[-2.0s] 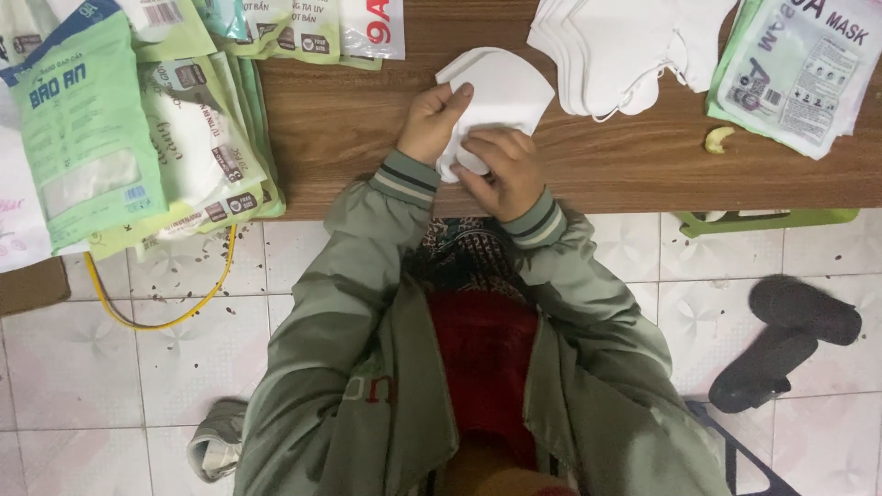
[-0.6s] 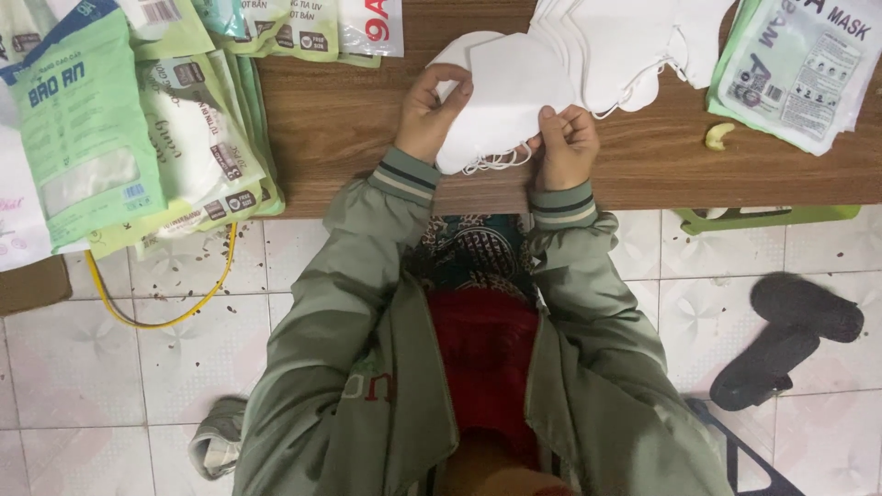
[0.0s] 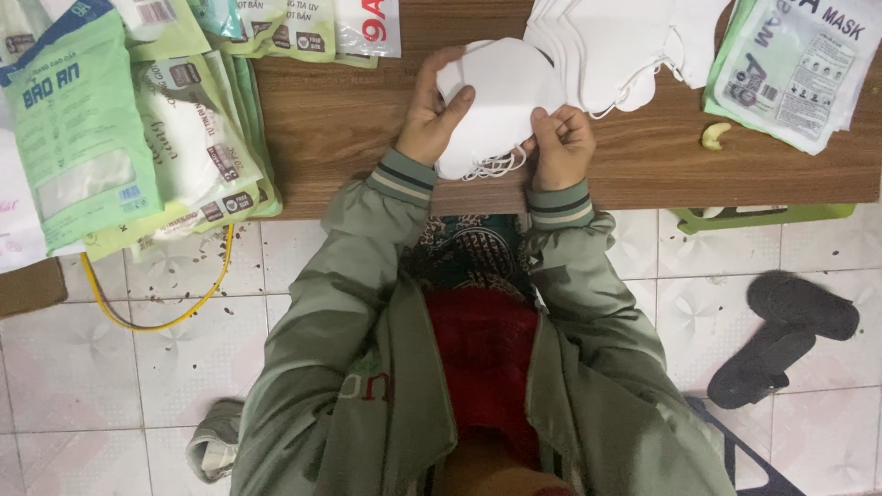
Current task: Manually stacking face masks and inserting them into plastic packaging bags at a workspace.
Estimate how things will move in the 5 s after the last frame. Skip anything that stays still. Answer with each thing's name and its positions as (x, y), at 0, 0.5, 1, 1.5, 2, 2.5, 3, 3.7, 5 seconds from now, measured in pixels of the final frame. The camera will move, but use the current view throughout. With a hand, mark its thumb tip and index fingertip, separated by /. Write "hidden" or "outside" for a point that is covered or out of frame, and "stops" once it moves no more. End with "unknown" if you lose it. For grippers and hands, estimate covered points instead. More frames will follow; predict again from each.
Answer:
white folded face mask: hidden hidden (617, 42) (615, 36) (599, 41) (490, 96) (490, 96) hidden hidden
white folded face mask: hidden hidden hidden hidden hidden hidden (617, 41) (623, 39) (589, 69)
left hand: (469, 89)/(459, 51) (480, 102)/(493, 89) (471, 97)/(483, 84) (473, 99)/(484, 86) (471, 95)/(482, 84) (462, 85)/(458, 109) (466, 87)/(476, 80) (468, 88)/(477, 80) (469, 84)/(476, 89)
right hand: (537, 111)/(550, 122) (528, 115)/(539, 119) (576, 101)/(604, 79) (594, 94)/(607, 106) (569, 110)/(574, 115) (463, 159)/(473, 156) (574, 100)/(596, 76) (599, 102)/(595, 95) (544, 117)/(557, 130)

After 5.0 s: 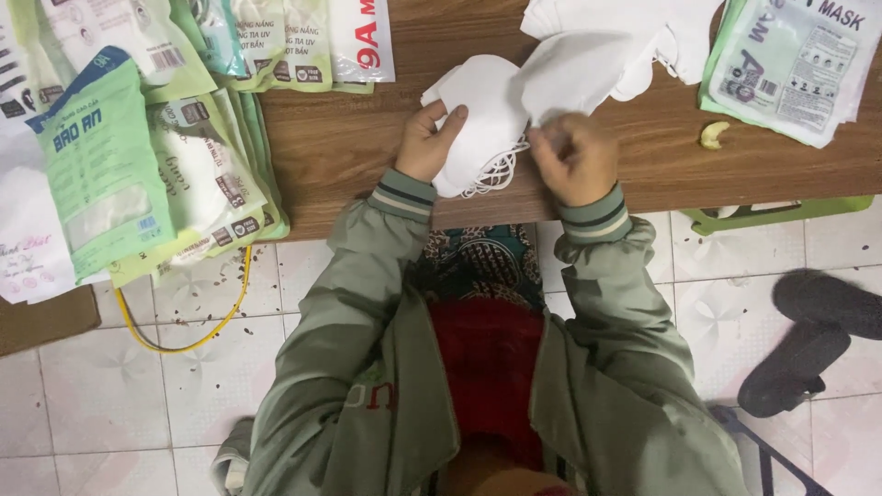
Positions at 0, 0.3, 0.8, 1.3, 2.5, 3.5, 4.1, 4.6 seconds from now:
white folded face mask: (573, 77) (572, 78) (572, 86) (613, 72) (488, 110) (484, 108) hidden hidden
white folded face mask: hidden hidden hidden hidden (591, 49) (588, 46) (593, 37) (492, 96)
right hand: (533, 126)/(548, 138) (580, 88)/(589, 90) (568, 85)/(623, 34) (640, 72)/(653, 69) (515, 112)/(527, 124) (556, 82)/(567, 75) (565, 79)/(565, 76) (478, 144)/(476, 147)

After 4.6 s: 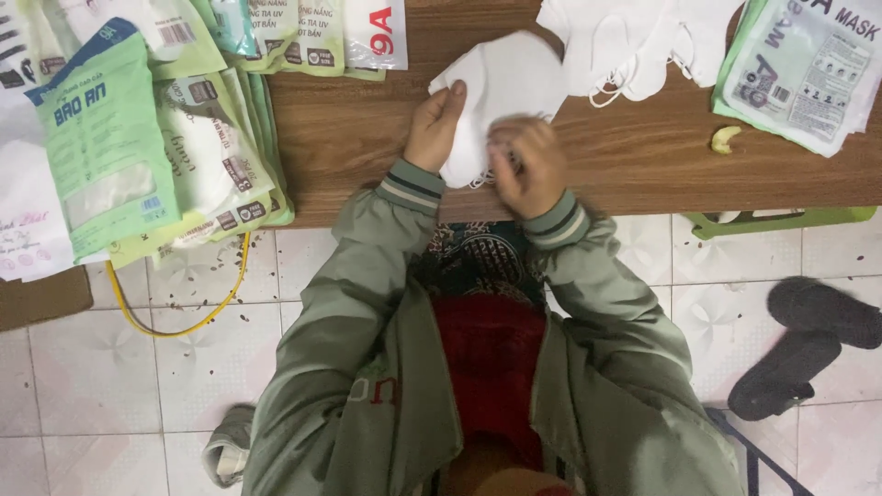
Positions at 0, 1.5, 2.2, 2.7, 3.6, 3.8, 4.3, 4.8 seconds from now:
stack of white face masks: (488, 107) (495, 104) (504, 115) (507, 117) (516, 109) (512, 109) (509, 111) (516, 92)
left hand: (461, 85)/(471, 107) (435, 113)/(461, 96) (483, 142)/(467, 101) (485, 134)/(472, 107) (488, 137)/(474, 113) (485, 135)/(472, 115) (489, 128)/(478, 106) (499, 116)/(490, 101)
right hand: (494, 142)/(490, 145) (477, 162)/(506, 111) (478, 150)/(509, 122) (486, 151)/(516, 115) (494, 145)/(531, 104) (492, 144)/(524, 110) (491, 129)/(519, 98) (512, 126)/(525, 104)

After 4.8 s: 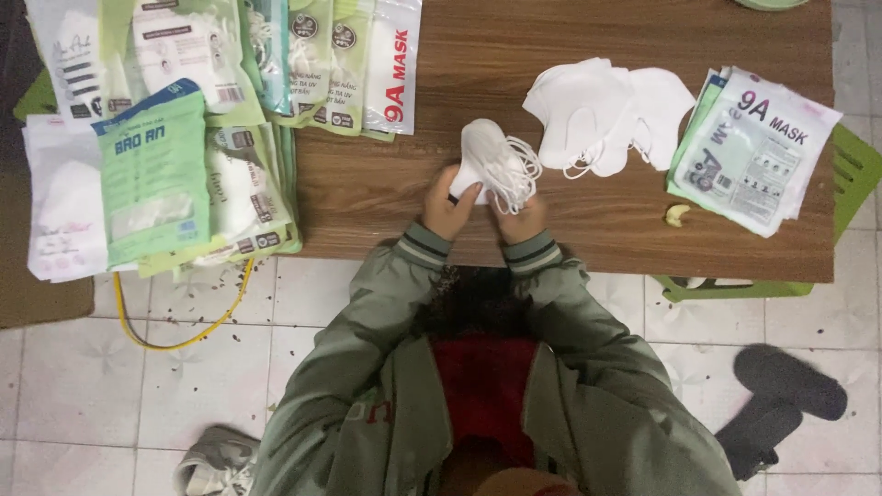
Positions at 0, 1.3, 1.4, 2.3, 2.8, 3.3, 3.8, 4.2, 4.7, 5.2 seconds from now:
stack of white face masks: (493, 165) (495, 164) (496, 164) (486, 166) (473, 184) (455, 216) (464, 223) (452, 195) stops
left hand: (478, 184)/(471, 170) (476, 183)/(474, 164) (478, 183)/(475, 164) (466, 189)/(465, 175) (454, 184)/(442, 160) (440, 216)/(444, 189) (443, 213)/(437, 184) (436, 175)/(451, 178) (417, 159)/(458, 186) (420, 159)/(468, 180)
right hand: (489, 192)/(500, 176) (494, 193)/(501, 180) (495, 194)/(501, 179) (478, 200)/(488, 187) (501, 202)/(505, 189) (493, 227)/(479, 208) (481, 220)/(492, 198) (471, 214)/(485, 197) (459, 235)/(469, 208) (470, 226)/(484, 196)

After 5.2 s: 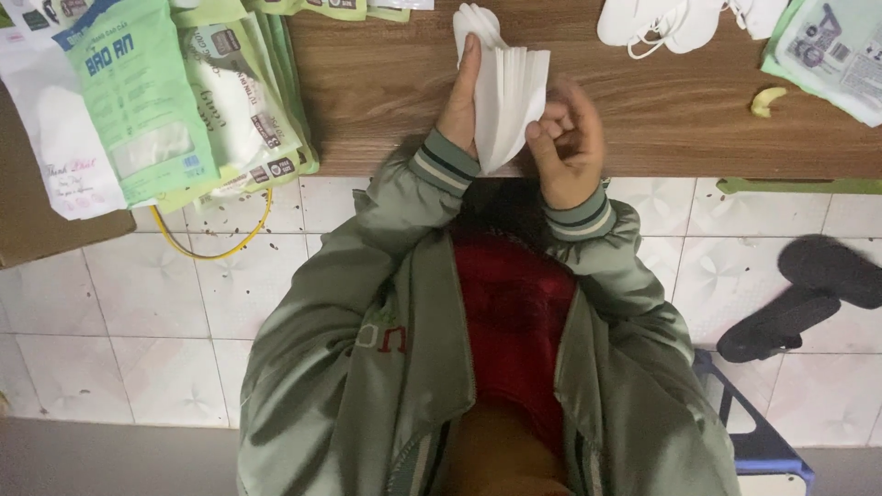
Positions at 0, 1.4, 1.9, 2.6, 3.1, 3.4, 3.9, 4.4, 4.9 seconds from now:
left hand: (468, 36)/(530, 61) (483, 55)/(506, 63) (479, 54)/(506, 59) (481, 55)/(507, 48) (481, 55)/(511, 57) (480, 55)/(510, 55) (480, 58)/(510, 56) (480, 61)/(504, 56) (478, 61)/(510, 60)
right hand: (532, 127)/(554, 84) (546, 124)/(546, 101) (544, 130)/(539, 107) (535, 131)/(557, 87) (534, 135)/(539, 104) (539, 133)/(545, 96) (541, 131)/(537, 108) (538, 133)/(552, 97) (518, 145)/(533, 108)

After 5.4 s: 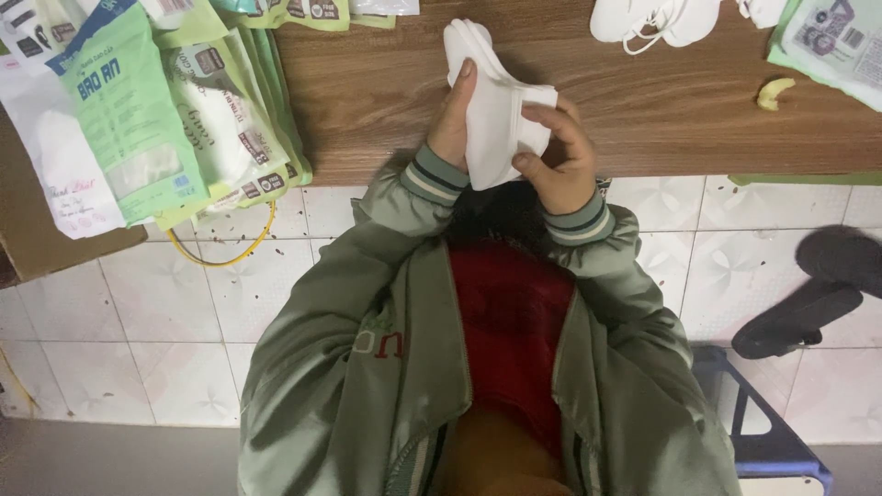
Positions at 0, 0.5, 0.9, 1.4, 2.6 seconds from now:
stack of white face masks: (498, 109) (498, 110) (499, 109) (524, 100) (489, 65)
left hand: (468, 60)/(502, 59) (471, 65)/(498, 63) (476, 67)/(496, 69) (517, 132)/(487, 42) (487, 95)/(482, 61)
right hand: (514, 153)/(528, 111) (530, 140)/(526, 113) (533, 133)/(548, 92) (549, 127)/(570, 114) (790, 77)/(820, 42)

